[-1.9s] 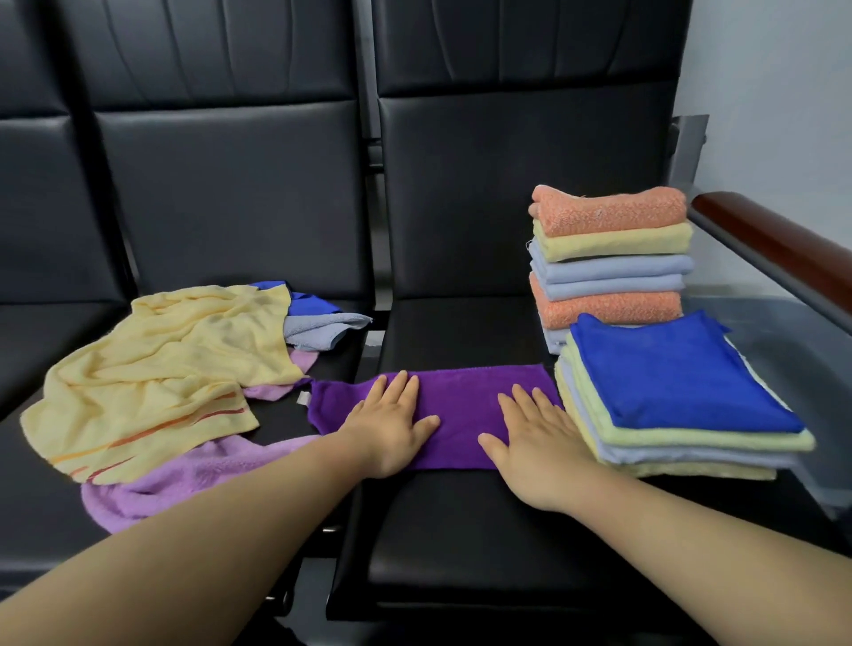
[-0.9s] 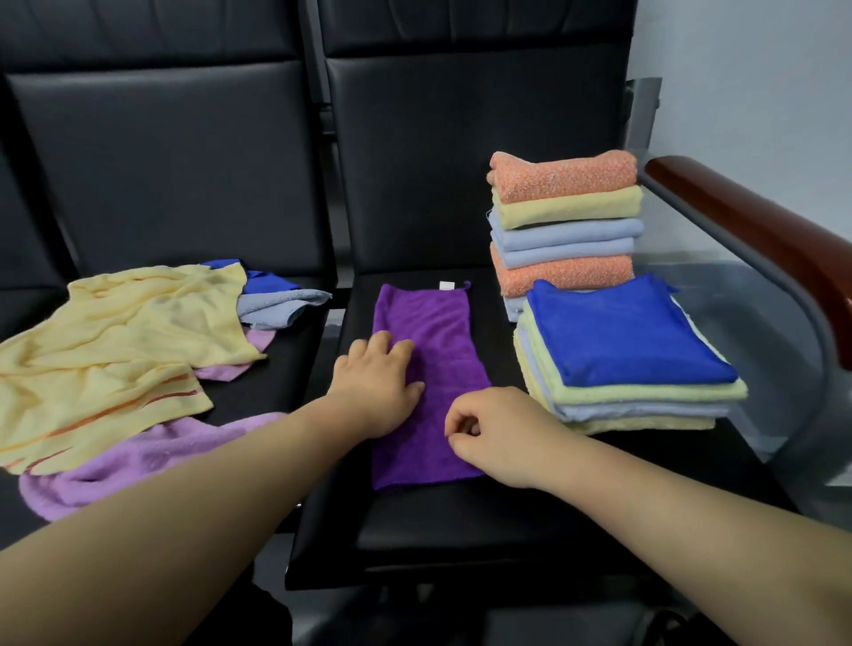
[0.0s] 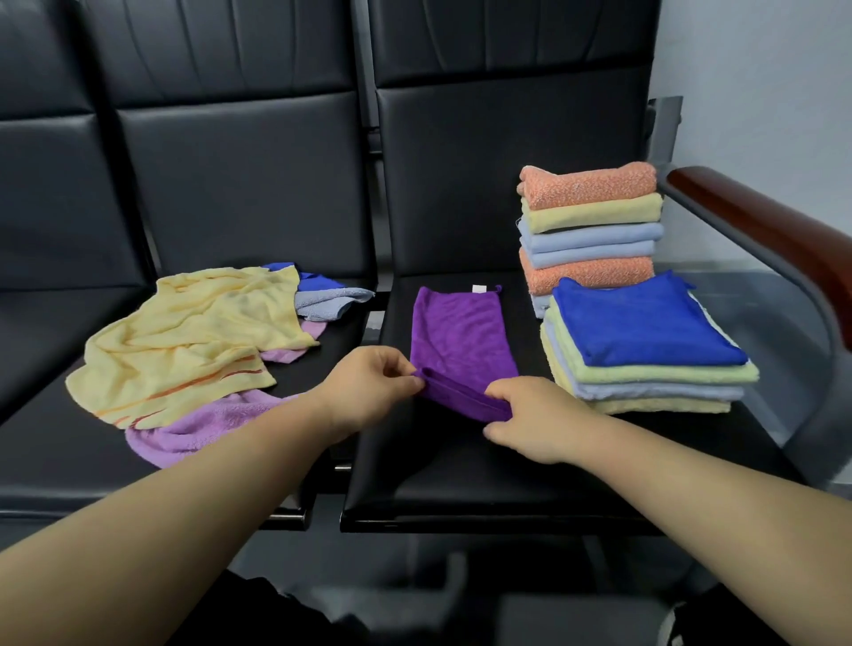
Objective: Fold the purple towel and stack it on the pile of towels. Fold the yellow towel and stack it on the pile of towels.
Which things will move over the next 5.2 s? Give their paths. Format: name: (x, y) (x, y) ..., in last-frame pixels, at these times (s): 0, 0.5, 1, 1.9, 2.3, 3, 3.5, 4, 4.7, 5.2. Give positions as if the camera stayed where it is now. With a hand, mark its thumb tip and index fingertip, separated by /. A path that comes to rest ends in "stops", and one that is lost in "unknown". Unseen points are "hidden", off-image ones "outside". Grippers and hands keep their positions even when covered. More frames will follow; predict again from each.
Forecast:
dark purple towel: (461, 357) (456, 405) (461, 395) (442, 343) (486, 272) (578, 329) (603, 323) (645, 316) stops
yellow towel with red and orange stripes: (193, 346) (193, 346) (193, 346) (193, 346) (193, 346) (193, 346) (193, 346) (193, 346) (221, 345) (212, 334)
left hand: (419, 382)/(412, 387) (376, 374)/(375, 376) (409, 333)/(405, 343) (412, 290)/(409, 301) (518, 181)/(524, 193) (573, 285)/(566, 290) (544, 299)/(513, 283) (289, 327)/(270, 311) (197, 347)/(198, 352) (148, 311)/(152, 323)
right hand: (484, 427)/(499, 424) (484, 379)/(488, 379) (515, 348)/(516, 356) (498, 309)/(502, 320) (563, 237)/(525, 260) (678, 293)/(672, 276) (601, 303)/(608, 292) (371, 347)/(373, 331) (236, 366)/(247, 344) (220, 283)/(224, 294)

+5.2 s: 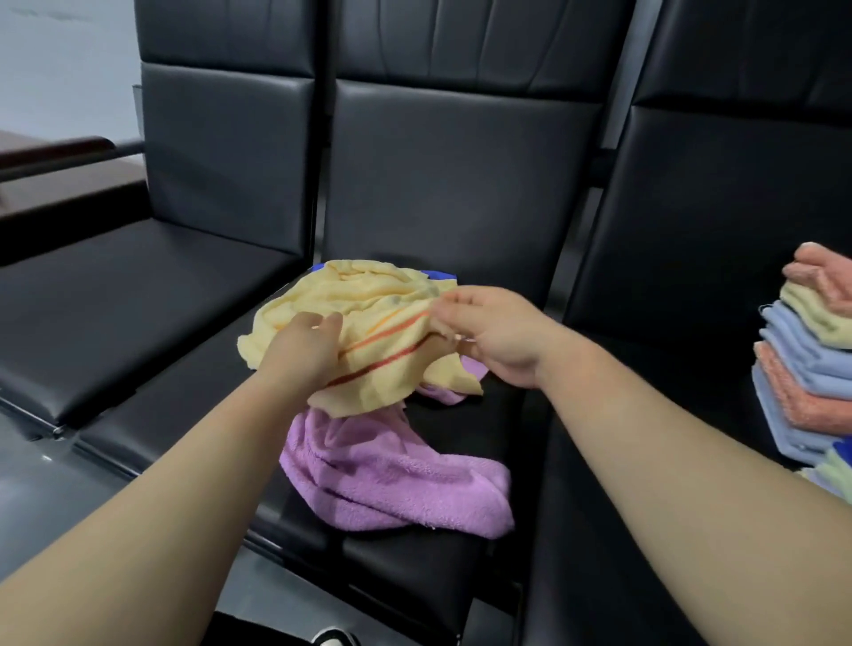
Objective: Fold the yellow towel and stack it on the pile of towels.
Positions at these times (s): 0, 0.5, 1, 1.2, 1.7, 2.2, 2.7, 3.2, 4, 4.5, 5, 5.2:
yellow towel with red and orange stripes: (379, 346) (422, 367) (501, 359) (559, 445) (730, 488) (654, 491) (640, 488) (637, 475) (648, 476) (620, 473) (606, 484) (609, 474)
left hand: (333, 308)/(325, 317) (400, 318)/(385, 338) (436, 278)/(464, 315) (522, 320)/(535, 331) (816, 497)/(814, 479) (735, 402)/(726, 416) (685, 542)/(694, 512) (675, 487)/(676, 494) (790, 417)/(797, 440) (692, 484)/(686, 475) (747, 538)/(718, 494) (709, 498)/(680, 479)
right hand: (428, 307)/(433, 324) (471, 443)/(497, 408) (582, 253)/(557, 283) (633, 315)/(629, 348) (839, 414)/(819, 439) outside/(848, 481) (763, 541)/(763, 512) (762, 561)/(776, 557) (793, 519)/(806, 476) (819, 531)/(830, 528) (781, 557)/(836, 573) (805, 536)/outside

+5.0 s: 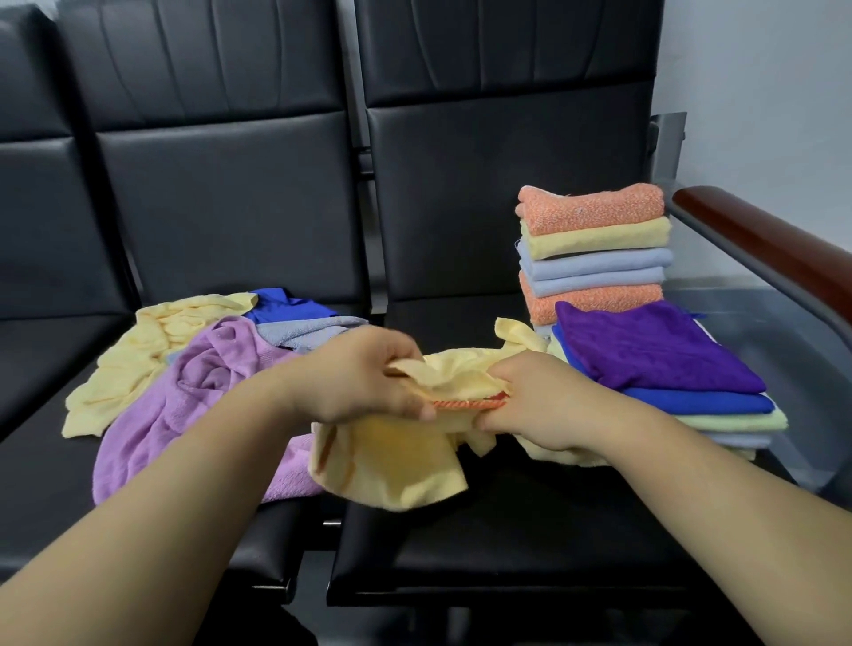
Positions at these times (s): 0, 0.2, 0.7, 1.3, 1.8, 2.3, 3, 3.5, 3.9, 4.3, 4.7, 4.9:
yellow towel with red and orange stripes: (426, 420) (427, 412) (444, 406) (437, 401) (472, 392) (466, 387) (470, 382) (461, 373) (451, 361) (455, 378) (440, 372) (439, 380)
left hand: (432, 412)/(414, 390) (417, 396)/(393, 390) (434, 411)/(419, 389) (412, 410)/(402, 389) (458, 387)/(459, 358) (451, 353)/(445, 327) (423, 413)/(414, 392) (442, 354)/(444, 331) (392, 336)/(402, 324) (409, 401)/(398, 381) (410, 358)/(406, 324) (384, 398)/(386, 355)
right hand: (475, 418)/(500, 414) (472, 397)/(495, 401) (481, 404)/(497, 407) (472, 396)/(481, 392) (481, 398)/(496, 389) (482, 412)/(496, 393) (495, 372)/(501, 373) (511, 377)/(516, 375) (473, 378)/(472, 353) (499, 356)/(505, 357) (507, 381)/(521, 375) (486, 372)/(486, 359)

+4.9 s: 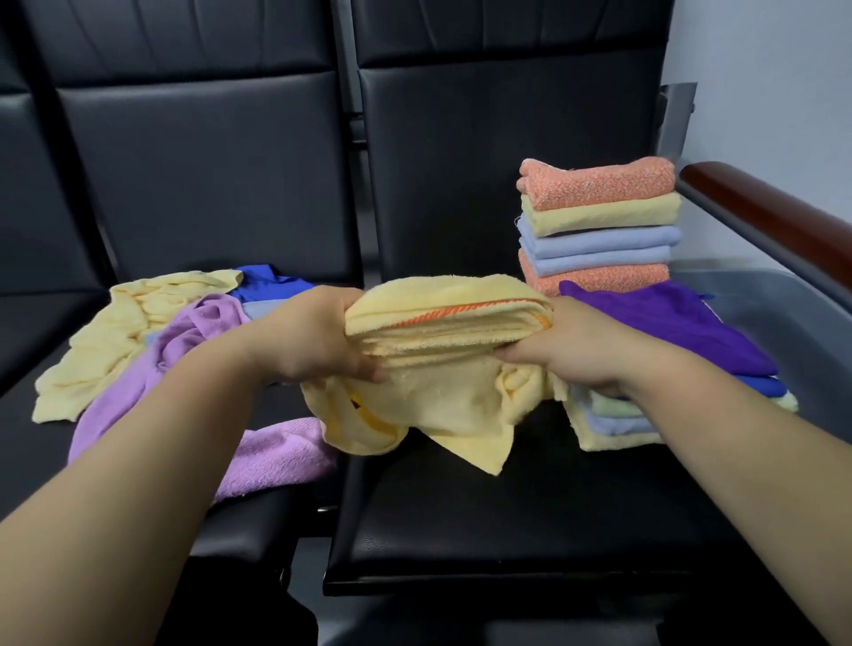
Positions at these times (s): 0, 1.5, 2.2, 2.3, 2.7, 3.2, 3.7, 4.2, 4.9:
yellow towel with red and orange stripes: (439, 362) (433, 411) (438, 435) (438, 434) (434, 435) (434, 437) (436, 438) (436, 440) (432, 425)
left hand: (381, 381)/(383, 336) (407, 385)/(390, 380) (383, 361)/(375, 385) (376, 362)/(377, 378) (397, 360)/(385, 373) (405, 360)/(392, 374) (393, 378)/(393, 380) (393, 360)/(394, 361) (358, 358)/(360, 349)
right hand: (490, 354)/(489, 340) (467, 379)/(493, 367) (517, 378)/(519, 389) (518, 385)/(519, 389) (524, 380)/(519, 392) (520, 381)/(520, 388) (517, 383)/(521, 369) (516, 388)/(519, 380) (509, 358)/(503, 350)

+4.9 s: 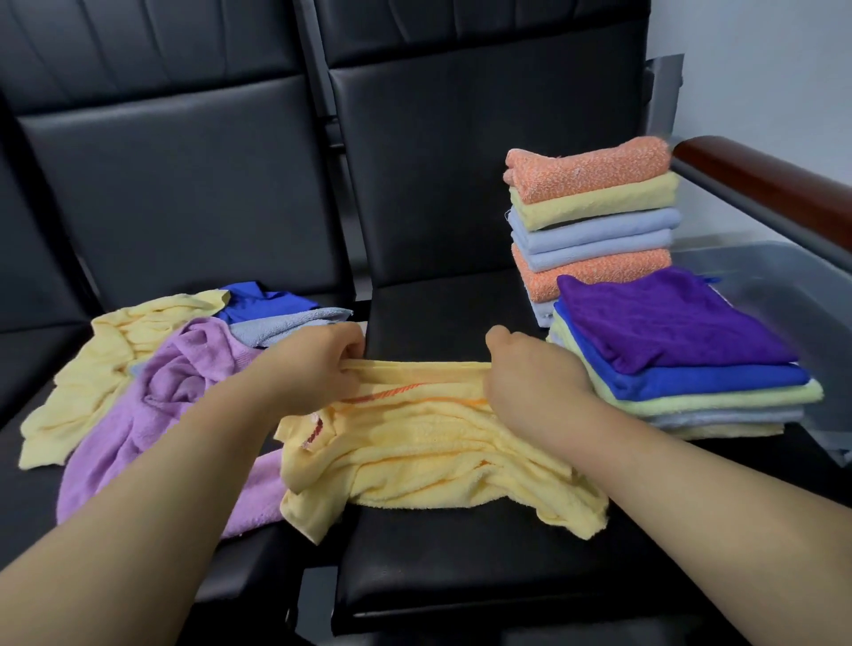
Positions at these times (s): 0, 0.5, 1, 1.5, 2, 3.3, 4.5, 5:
yellow towel with red and orange stripes: (433, 440) (421, 434) (423, 433) (383, 319) (360, 338) (415, 440) (423, 432) (458, 416)
left hand: (349, 374)/(350, 365) (272, 375)/(272, 385) (241, 404)/(238, 412) (168, 245)/(173, 240) (204, 364)/(199, 377) (295, 349)/(288, 368) (393, 384)/(384, 387) (449, 388)/(465, 365)
right hand: (507, 361)/(501, 353) (529, 332)/(531, 333) (547, 334)/(542, 341) (500, 176)/(505, 191) (502, 307)/(522, 334) (520, 399)/(512, 406) (491, 407)/(487, 417) (497, 448)/(483, 454)

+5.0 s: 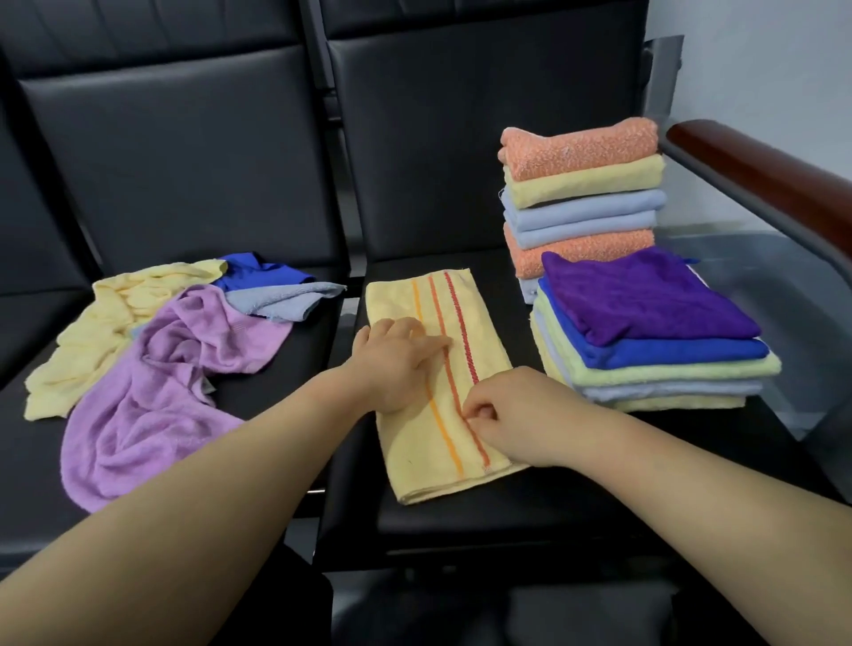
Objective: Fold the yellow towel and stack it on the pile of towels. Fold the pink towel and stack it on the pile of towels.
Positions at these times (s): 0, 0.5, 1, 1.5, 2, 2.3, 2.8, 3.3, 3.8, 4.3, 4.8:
yellow towel with red and orange stripes: (439, 384) (437, 383) (426, 369) (432, 449) (431, 401) (425, 390) (423, 390) (457, 295) (647, 287) (656, 284) (659, 293)
left hand: (432, 358)/(450, 338) (402, 453)/(420, 417) (388, 413)/(384, 414) (346, 438)/(351, 433) (340, 352)/(348, 340) (344, 343)/(342, 336) (365, 383)/(354, 397) (374, 282)/(376, 293) (565, 254)/(564, 264) (529, 294)/(507, 296) (254, 374)/(234, 369)
right hand: (473, 412)/(461, 419) (474, 417)/(458, 420) (434, 445)/(478, 449) (486, 414)/(477, 406) (476, 345)/(475, 312) (462, 339)/(466, 313) (457, 356)/(479, 376) (510, 256)/(521, 247) (684, 262)/(700, 265) (662, 280)/(670, 259) (340, 417)/(347, 401)

